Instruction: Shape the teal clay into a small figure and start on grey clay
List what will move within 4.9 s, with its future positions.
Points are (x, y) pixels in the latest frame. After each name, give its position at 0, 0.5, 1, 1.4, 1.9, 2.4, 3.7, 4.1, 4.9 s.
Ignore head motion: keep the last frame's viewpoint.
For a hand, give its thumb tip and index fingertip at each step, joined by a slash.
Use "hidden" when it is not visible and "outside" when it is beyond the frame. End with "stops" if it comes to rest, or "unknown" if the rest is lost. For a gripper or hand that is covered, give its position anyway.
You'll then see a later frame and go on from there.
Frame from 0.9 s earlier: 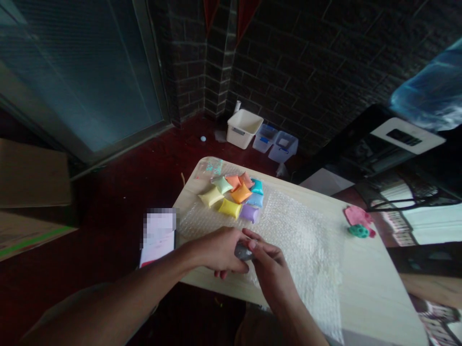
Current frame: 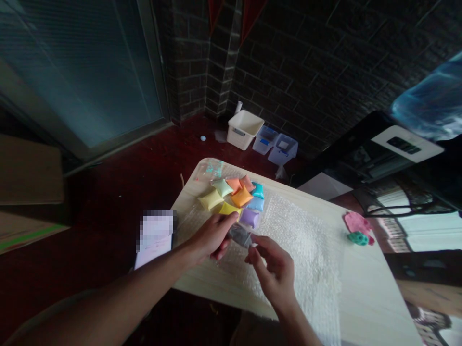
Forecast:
grey clay packet in clear plastic: (240, 235) (239, 241) (244, 243) (245, 247) (241, 253) (240, 251) (248, 229) (246, 229) (251, 234)
left hand: (239, 213)/(235, 230) (235, 217)/(233, 234) (253, 258)/(246, 243) (256, 260)/(241, 253) (254, 270)/(239, 257) (239, 252)/(239, 245) (242, 220)/(238, 233) (237, 225)/(233, 240) (238, 223)/(231, 240)
right hand: (250, 250)/(248, 239) (243, 256)/(242, 244) (252, 250)/(247, 240) (252, 263)/(245, 246) (241, 282)/(231, 252) (240, 259)/(232, 250) (254, 247)/(254, 231) (252, 250)/(251, 232) (264, 244)/(252, 235)

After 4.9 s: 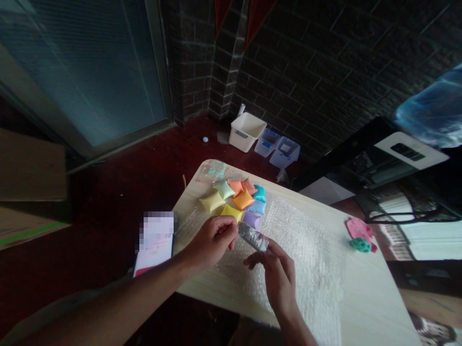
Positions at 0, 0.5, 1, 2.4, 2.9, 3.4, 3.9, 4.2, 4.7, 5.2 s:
grey clay packet in clear plastic: (253, 237) (248, 238) (248, 239) (244, 257) (244, 244) (247, 250) (252, 239) (244, 249) (242, 250) (242, 257)
left hand: (240, 226)/(233, 244) (232, 226)/(229, 239) (242, 231)/(239, 243) (247, 246)/(245, 256) (243, 228)/(244, 238) (247, 239)/(245, 249) (256, 243)/(250, 239) (255, 263)/(246, 258) (258, 276)/(244, 254) (251, 287)/(247, 252)
right hand: (266, 248)/(254, 239) (253, 256)/(247, 253) (278, 245)/(269, 248) (244, 252)/(245, 252) (256, 249)/(253, 245) (250, 254)/(254, 257) (262, 243)/(262, 251) (254, 250)/(256, 265) (254, 251)/(255, 268) (250, 251)/(253, 271)

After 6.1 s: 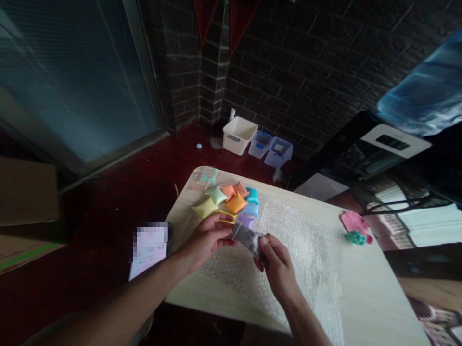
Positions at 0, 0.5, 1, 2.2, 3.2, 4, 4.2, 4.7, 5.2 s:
grey clay packet in clear plastic: (247, 238) (248, 241) (248, 235) (251, 240) (243, 234) (256, 236) (261, 234) (257, 230) (258, 230)
left hand: (237, 229)/(234, 222) (239, 232)/(233, 227) (250, 245)/(250, 243) (246, 255)/(237, 264) (232, 227)/(228, 236) (243, 227)/(239, 234) (248, 225)/(245, 230) (247, 214)/(239, 239) (248, 208)/(242, 232)
right hand: (261, 237)/(261, 258) (261, 243)/(261, 261) (253, 245)/(247, 264) (243, 253)/(243, 263) (264, 244)/(259, 239) (269, 243)/(264, 240) (268, 242)/(263, 240) (263, 240)/(261, 235) (265, 239)/(257, 241)

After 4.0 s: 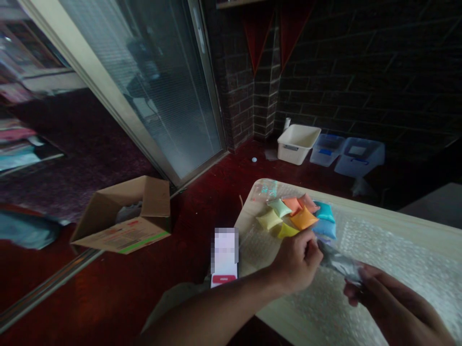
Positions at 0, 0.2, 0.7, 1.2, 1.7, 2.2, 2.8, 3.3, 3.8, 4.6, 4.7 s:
grey clay packet in clear plastic: (339, 262) (347, 262) (339, 256) (341, 254) (341, 260) (342, 265) (344, 259) (338, 260) (341, 260) (331, 272) (334, 272)
left hand: (317, 248)/(314, 255) (325, 246)/(321, 251) (322, 233)/(314, 261) (325, 225)/(318, 253) (327, 241)/(321, 269) (331, 252)/(319, 271) (325, 237)/(318, 262) (323, 235)/(319, 252) (323, 238)/(318, 255) (341, 285)/(328, 266) (350, 286)/(330, 269)
right hand: (363, 276)/(351, 272) (361, 275)/(350, 271) (350, 270)/(346, 263) (356, 269)/(341, 269) (356, 274)/(346, 275) (353, 274)/(342, 275) (359, 273)/(353, 277) (354, 273)/(345, 276) (354, 272)/(347, 282) (348, 276)/(333, 273) (344, 282)/(335, 271)

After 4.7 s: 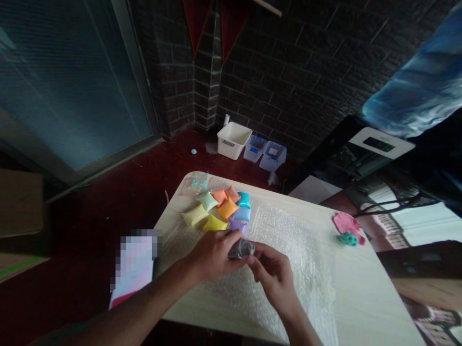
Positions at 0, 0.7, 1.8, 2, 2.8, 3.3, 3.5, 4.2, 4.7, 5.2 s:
grey clay packet in clear plastic: (243, 250) (241, 246) (244, 248) (244, 249) (246, 248) (244, 250) (240, 259) (242, 255) (243, 256) (247, 260)
left hand: (252, 257)/(241, 248) (236, 256)/(239, 249) (250, 265)/(246, 261) (250, 265)/(246, 261) (249, 261)/(246, 258) (249, 242)/(252, 259) (255, 240)/(250, 260) (250, 287)/(248, 271) (252, 267)/(237, 268) (263, 281)/(242, 269)
right hand: (247, 256)/(243, 249) (237, 260)/(236, 263) (243, 263)/(241, 268) (243, 261)/(243, 268) (243, 259)/(244, 266) (252, 253)/(256, 261) (248, 259)/(250, 267) (247, 267)/(251, 269) (271, 254)/(266, 247) (262, 247)/(257, 240)

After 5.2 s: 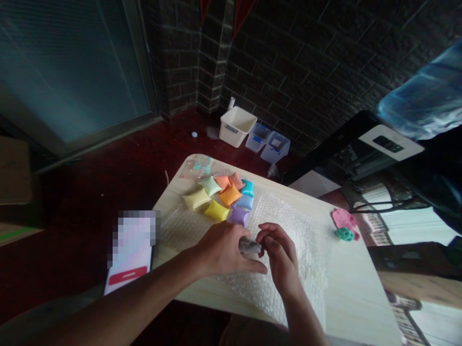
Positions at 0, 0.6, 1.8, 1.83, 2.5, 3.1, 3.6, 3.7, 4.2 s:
grey clay packet in clear plastic: (250, 247) (250, 241) (246, 247) (246, 247) (242, 253) (246, 236) (256, 222) (255, 223) (255, 246)
left hand: (265, 268)/(244, 255) (261, 253)/(252, 247) (259, 282)/(250, 257) (259, 283)/(249, 257) (251, 288)/(243, 265) (255, 253)/(248, 242) (247, 222)/(239, 219) (247, 221)/(238, 219) (250, 239)/(247, 242)
right hand: (267, 236)/(261, 229) (264, 235)/(257, 230) (258, 250)/(254, 241) (258, 250)/(254, 242) (247, 263)/(244, 249) (255, 246)/(255, 234) (263, 235)/(267, 224) (260, 236)/(266, 229) (271, 232)/(267, 226)

